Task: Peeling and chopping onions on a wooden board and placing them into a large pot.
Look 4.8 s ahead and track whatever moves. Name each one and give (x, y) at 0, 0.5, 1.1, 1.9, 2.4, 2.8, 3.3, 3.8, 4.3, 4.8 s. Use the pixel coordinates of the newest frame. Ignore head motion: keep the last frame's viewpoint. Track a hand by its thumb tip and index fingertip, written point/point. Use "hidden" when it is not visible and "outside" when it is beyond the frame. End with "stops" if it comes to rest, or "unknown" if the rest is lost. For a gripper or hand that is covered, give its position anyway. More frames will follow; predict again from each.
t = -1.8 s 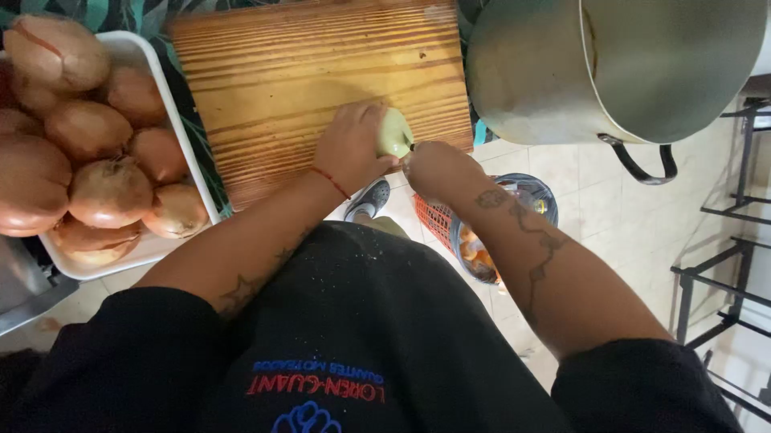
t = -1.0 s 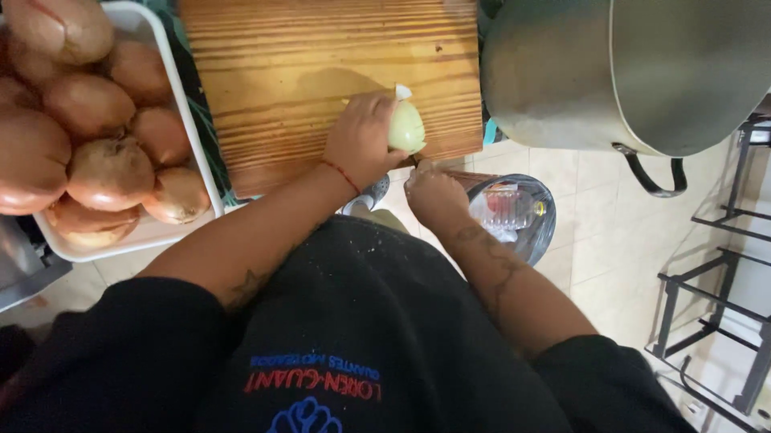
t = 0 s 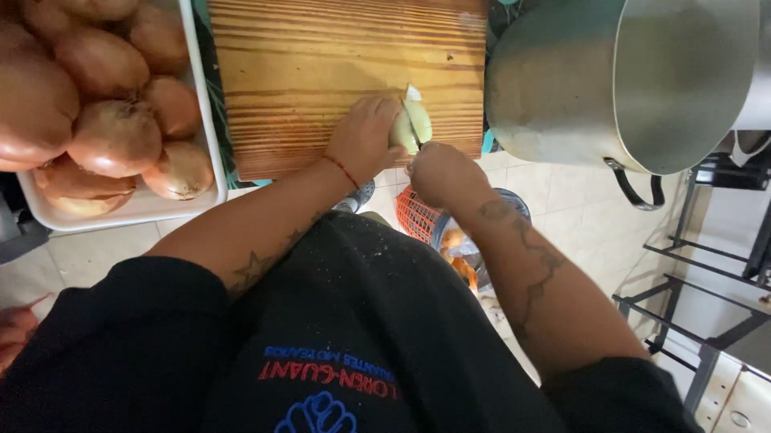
small black-handled knife: (417, 140) (418, 145) (420, 144) (414, 163) (414, 149) (411, 152) (414, 150) (408, 151) (414, 161) (413, 156)
left hand: (402, 153)/(399, 112) (399, 151)/(395, 115) (399, 151)/(394, 116) (407, 149)/(394, 120) (408, 151)/(389, 124) (404, 147)/(386, 123) (397, 153)/(391, 122) (391, 147)/(385, 124) (402, 147)/(389, 122) (400, 147)/(394, 119)
right hand: (417, 163)/(422, 167) (419, 169)/(427, 164) (420, 168)/(425, 165) (404, 184)/(411, 184) (414, 180)/(425, 172) (420, 179)/(420, 174) (423, 180)/(424, 182) (416, 175)/(414, 171) (425, 191)/(420, 190) (414, 180)/(418, 186)

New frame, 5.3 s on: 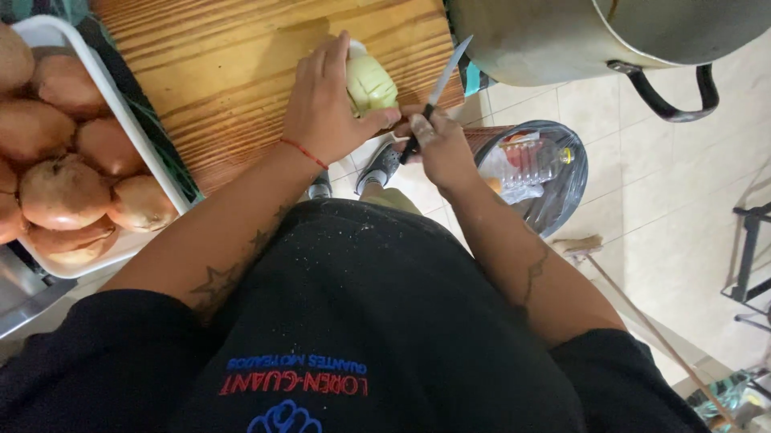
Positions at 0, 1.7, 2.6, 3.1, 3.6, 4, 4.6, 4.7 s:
peeled white onion: (369, 82) (643, 8) outside outside outside hidden hidden hidden
small black-handled knife: (434, 101) (692, 41) (709, 146) (661, 167) (565, 191) (503, 208) (489, 236) (491, 236)
left hand: (395, 114)/(346, 36) outside (365, 105)/(356, 93) outside (173, 131)/(171, 131) outside outside outside
right hand: (414, 115)/(402, 116) outside (656, 179)/(647, 168) (640, 204)/(616, 188) (596, 184)/(575, 166) (498, 216)/(490, 201) (484, 250)/(477, 228) (489, 252)/(482, 230)

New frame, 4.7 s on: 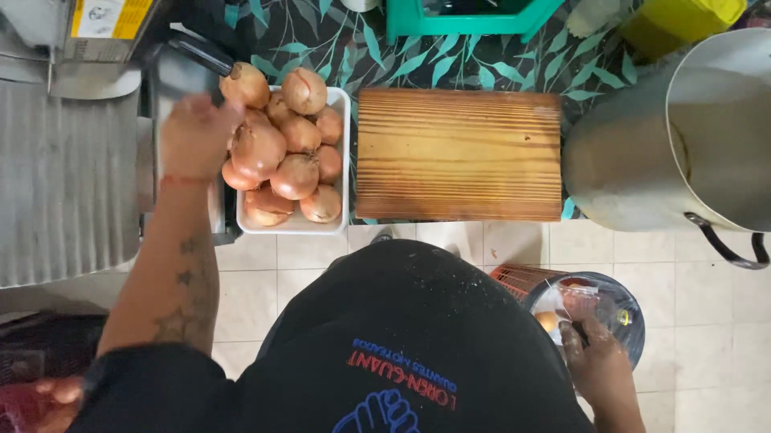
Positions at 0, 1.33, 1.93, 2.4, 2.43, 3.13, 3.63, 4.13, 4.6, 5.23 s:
small black-handled knife: (571, 319) (574, 321) (577, 317) (568, 295) (567, 293) (661, 298) outside outside outside outside
brown-skinned onion: (243, 85) (233, 90) (249, 85) (213, 105) (211, 110) (600, 279) outside outside outside (746, 428)
left hand: (237, 102)/(221, 126) (238, 96)/(220, 92) (271, 106)/(244, 100) (247, 124)/(193, 100) (241, 124)/(192, 103) (590, 313)/(609, 243) outside outside outside outside/(770, 419)
right hand: (568, 331)/(562, 313) (569, 331)/(563, 316) (569, 327)/(563, 311) (562, 304)/(553, 289) (562, 303)/(553, 288) (627, 313)/(614, 253) outside outside outside outside/(756, 428)

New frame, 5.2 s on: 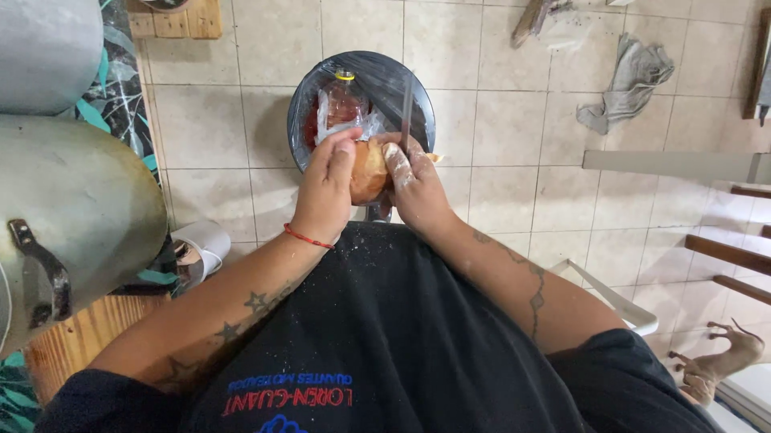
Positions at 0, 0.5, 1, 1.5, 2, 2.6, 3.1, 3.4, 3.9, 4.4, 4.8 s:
small black-handled knife: (406, 130) (410, 134) (402, 146) (419, 151) (410, 144) (420, 144) (403, 145) (377, 153) (448, 149) (464, 162) (470, 167)
brown-skinned onion: (366, 172) (369, 170) (373, 175) (379, 171) (368, 178) (349, 165) (343, 181) (352, 184) (416, 143) (434, 155) (440, 162)
left hand: (348, 141)/(360, 128) (343, 135)/(370, 124) (346, 138)/(367, 137) (357, 133)/(380, 134) (335, 137)/(350, 150) (321, 130)/(332, 143) (335, 145)/(330, 152) (338, 145)/(347, 152) (359, 124)/(354, 134) (418, 176)/(409, 137) (418, 181)/(421, 156)
right hand: (391, 147)/(375, 141) (388, 152)/(378, 147) (385, 174)/(379, 159) (393, 169)/(389, 153) (381, 183)/(386, 157) (390, 176)/(394, 166) (386, 168)/(394, 153) (355, 184)/(357, 169) (420, 143)/(428, 140) (436, 157)/(446, 147) (442, 166)/(449, 152)

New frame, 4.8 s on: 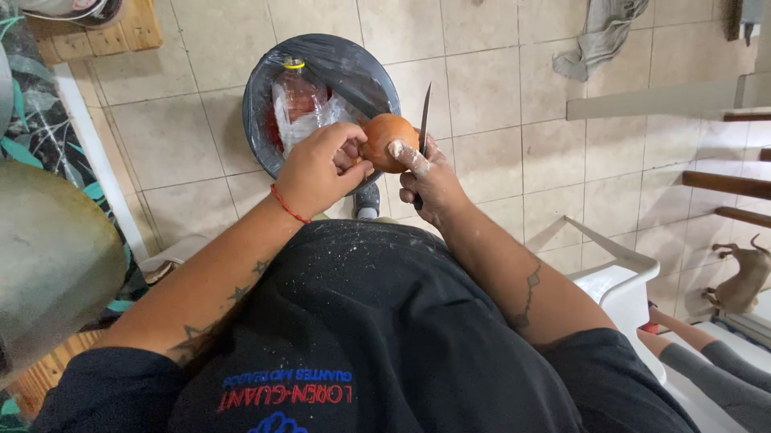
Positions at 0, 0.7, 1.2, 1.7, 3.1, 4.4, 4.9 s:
small black-handled knife: (423, 142) (421, 142) (422, 139) (406, 154) (340, 202) (350, 154) (340, 218)
brown-skinned onion: (389, 142) (387, 143) (385, 149) (327, 165) (314, 213) (300, 190) (285, 169)
left hand: (369, 166)/(365, 139) (373, 178)/(353, 151) (337, 163)/(341, 135) (313, 127)/(335, 130) (281, 168)/(319, 158) (332, 204)/(298, 144) (275, 167)/(284, 158)
right hand: (391, 146)/(400, 129) (391, 143)/(400, 137) (382, 158)/(398, 137) (413, 144)/(383, 151) (330, 272)/(357, 207) (345, 166)/(370, 188) (322, 233)/(345, 222)

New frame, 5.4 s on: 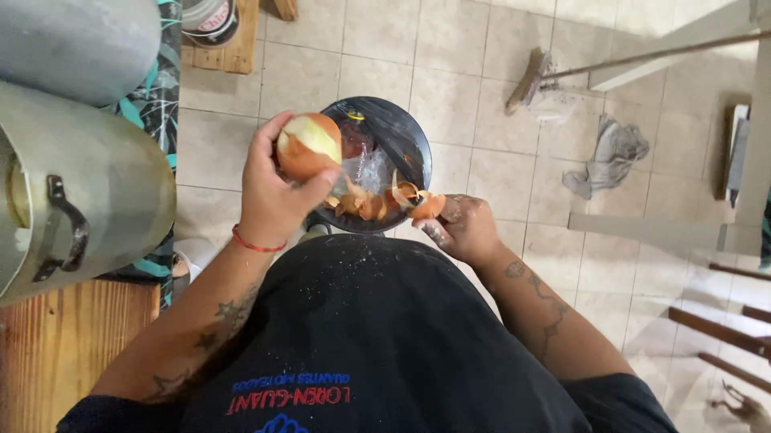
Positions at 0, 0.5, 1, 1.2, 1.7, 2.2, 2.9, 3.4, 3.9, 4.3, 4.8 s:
small black-handled knife: (416, 208) (413, 173) (413, 175) (418, 183) (416, 196) (415, 171) (411, 158) (397, 197) (408, 178) (405, 164) (398, 178)
brown-skinned onion: (308, 147) (331, 171) (374, 193) (384, 201) (387, 183) (386, 168) (380, 184) (342, 157) (346, 159) (348, 162) (368, 166)
left hand: (335, 177)/(287, 116) (354, 205)/(322, 134) (374, 238)/(375, 154) (366, 246)/(384, 160) (381, 223)/(390, 146) (405, 203)/(370, 137) (384, 166)/(382, 168) (334, 141)/(341, 149) (337, 165)/(340, 146) (356, 194)/(333, 135) (384, 199)/(350, 136)
right hand: (413, 223)/(422, 221) (405, 189)/(419, 180) (386, 237)/(402, 173) (394, 253)/(418, 185) (400, 220)/(416, 192) (409, 180)/(411, 207) (414, 164)/(435, 183) (398, 200)/(420, 210) (404, 188)/(414, 178) (413, 181)/(408, 180) (408, 201)/(409, 194)

